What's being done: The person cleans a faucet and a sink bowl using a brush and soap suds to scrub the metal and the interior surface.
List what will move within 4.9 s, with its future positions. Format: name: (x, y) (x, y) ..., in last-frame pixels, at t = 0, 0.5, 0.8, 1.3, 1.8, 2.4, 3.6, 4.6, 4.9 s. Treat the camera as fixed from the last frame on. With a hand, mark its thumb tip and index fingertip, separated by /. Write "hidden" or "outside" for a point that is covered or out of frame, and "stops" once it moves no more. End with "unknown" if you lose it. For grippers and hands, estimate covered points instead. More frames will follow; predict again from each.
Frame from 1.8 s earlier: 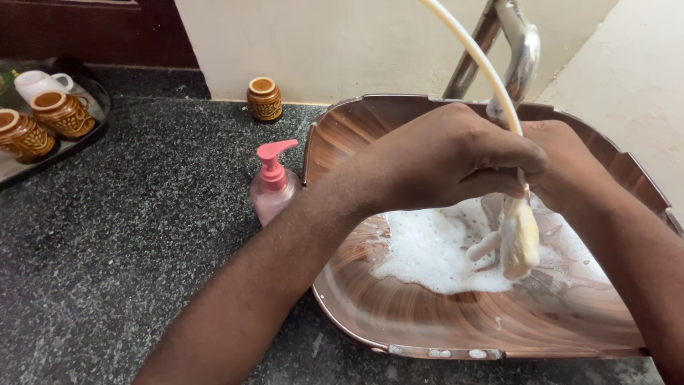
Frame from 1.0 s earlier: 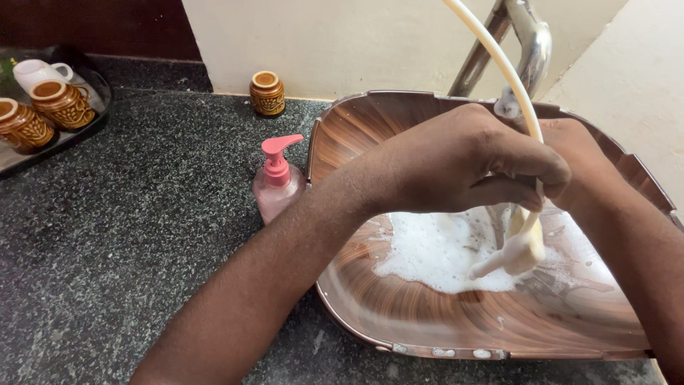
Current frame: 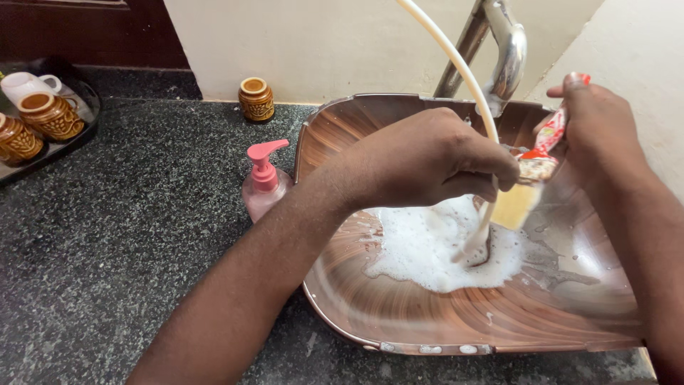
red-handled paintbrush: (537, 163) (548, 171) (526, 197) (504, 216) (503, 237) (510, 159) (496, 242) (521, 157) (550, 147)
thin white water hose: (457, 61) (455, 68) (461, 70) (468, 66) (492, 69) (481, 64) (490, 70) (463, 65) (457, 66)
left hand: (496, 199)/(516, 183) (488, 188)/(493, 174) (487, 196)/(500, 186) (500, 198)/(502, 194) (514, 208)/(511, 208) (516, 223)/(519, 221) (504, 210)/(504, 214) (493, 196)/(494, 198) (474, 182)/(473, 176)
right hand: (572, 79)/(550, 98) (570, 61)/(537, 84) (513, 99)/(496, 120) (484, 122)/(475, 147) (487, 112)/(473, 145) (520, 98)/(510, 132) (472, 131)/(484, 158) (582, 65)/(560, 81) (637, 56)/(613, 59)

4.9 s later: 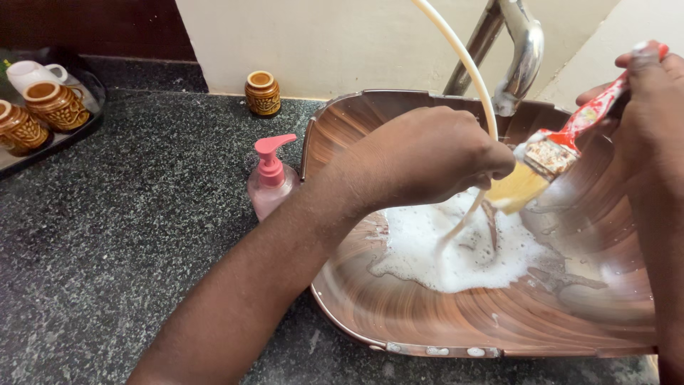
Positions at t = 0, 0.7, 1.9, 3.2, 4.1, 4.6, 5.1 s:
red-handled paintbrush: (558, 148) (514, 218) (545, 170) (521, 203) (523, 222) (522, 225) (521, 234)
thin white water hose: (468, 61) (489, 61) (470, 57) (495, 60) (519, 61) stops
left hand: (483, 181)/(482, 175) (512, 193)/(507, 195) (487, 182)/(487, 182) (516, 163)/(521, 164) (532, 193)/(532, 185) (535, 204)/(530, 189) (538, 198)/(547, 191)
right hand: (651, 55)/(626, 58) (531, 87)/(526, 109) (576, 67)/(538, 90) (511, 100)/(487, 102) (501, 93)/(491, 98) (502, 97)/(493, 96) (504, 106)/(497, 111)

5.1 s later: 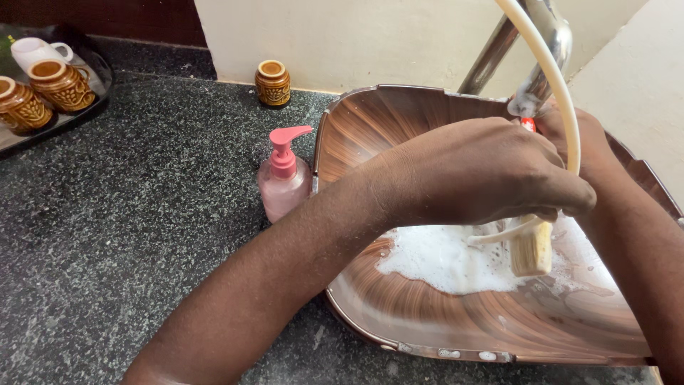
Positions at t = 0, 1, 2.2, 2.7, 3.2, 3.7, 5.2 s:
red-handled paintbrush: (531, 241) (521, 241) (506, 234) (501, 234) (539, 137) (538, 140) (584, 140)
thin white water hose: (548, 66) (546, 67) (542, 66) (541, 66) (537, 65) (530, 63) (346, 2)
left hand: (560, 206)/(570, 199) (563, 206)/(568, 207) (554, 209)/(549, 213) (554, 211)/(546, 214) (544, 212)/(537, 215) (546, 210)/(532, 220) (428, 114)/(436, 115)
right hand: (523, 111)/(514, 115) (548, 96)/(525, 111) (545, 105)/(535, 110) (551, 101)/(539, 106) (566, 94)/(542, 104) (574, 93)/(551, 102) (599, 109)/(613, 107)

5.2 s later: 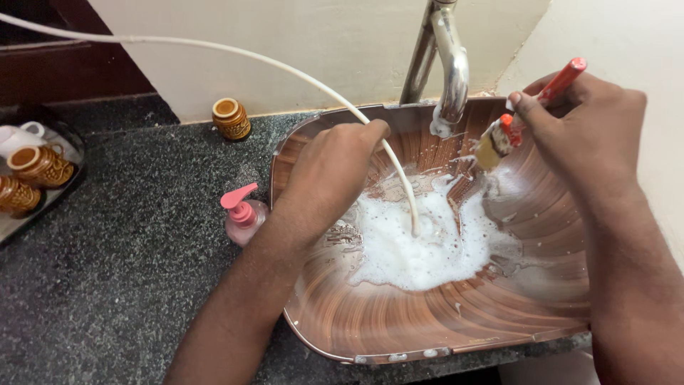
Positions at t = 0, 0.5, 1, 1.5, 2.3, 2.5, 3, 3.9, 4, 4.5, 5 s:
red-handled paintbrush: (513, 128) (550, 168) (539, 177) (548, 138) (516, 170) (508, 183) (511, 183) (570, 175) (542, 212) (527, 220) (500, 203)
thin white water hose: (267, 61) (253, 71) (260, 72) (261, 75) (258, 80) (255, 76) (257, 90) (250, 96) stops
left hand: (365, 139)/(373, 138) (371, 129)/(372, 126) (373, 133)/(372, 131) (369, 134)/(373, 129) (364, 136)/(365, 131) (346, 150)/(356, 132) (347, 152)/(354, 115) (384, 155)/(368, 146) (384, 160)/(371, 158) (393, 173)/(380, 170) (394, 175)/(379, 173)
right hand: (518, 99)/(532, 93) (571, 165)/(569, 156) (580, 183)/(564, 168) (562, 165)/(551, 148) (542, 178)/(535, 163) (538, 188)/(532, 173) (534, 198)/(529, 184) (581, 183)/(576, 172) (578, 207)/(570, 190) (568, 230)/(555, 217) (545, 208)/(531, 202)

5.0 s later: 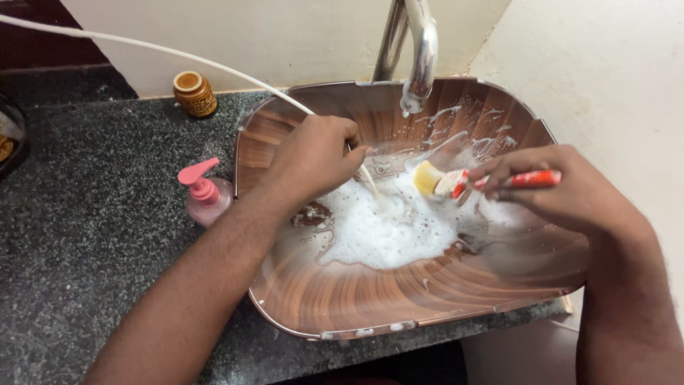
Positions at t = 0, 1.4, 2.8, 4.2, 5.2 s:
red-handled paintbrush: (468, 183) (493, 161) (487, 154) (440, 151) (395, 112)
thin white water hose: (214, 64) (213, 59) (187, 57) (187, 53) (169, 46)
left hand: (366, 153)/(351, 151) (372, 159)/(354, 156) (368, 157)/(355, 155) (366, 167)/(358, 164) (368, 171)/(357, 167)
right hand: (509, 188)/(496, 182) (508, 192)/(502, 181) (507, 177)/(501, 174) (462, 171)/(460, 160) (410, 152)/(400, 128)

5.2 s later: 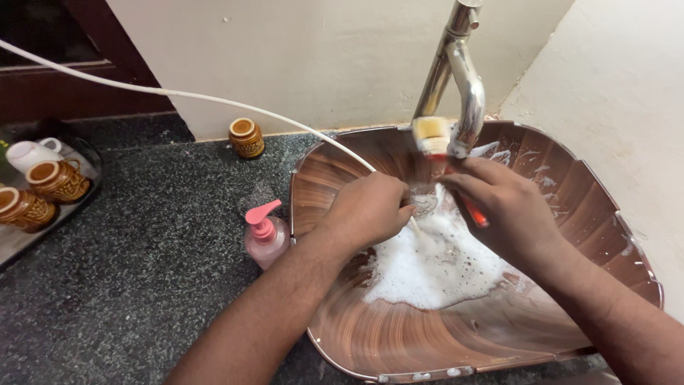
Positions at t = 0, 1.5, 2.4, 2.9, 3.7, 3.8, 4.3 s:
red-handled paintbrush: (439, 158) (452, 159) (442, 166) (452, 159) (442, 162) (431, 170) (451, 157)
thin white water hose: (235, 104) (236, 105) (236, 105) (256, 110) stops

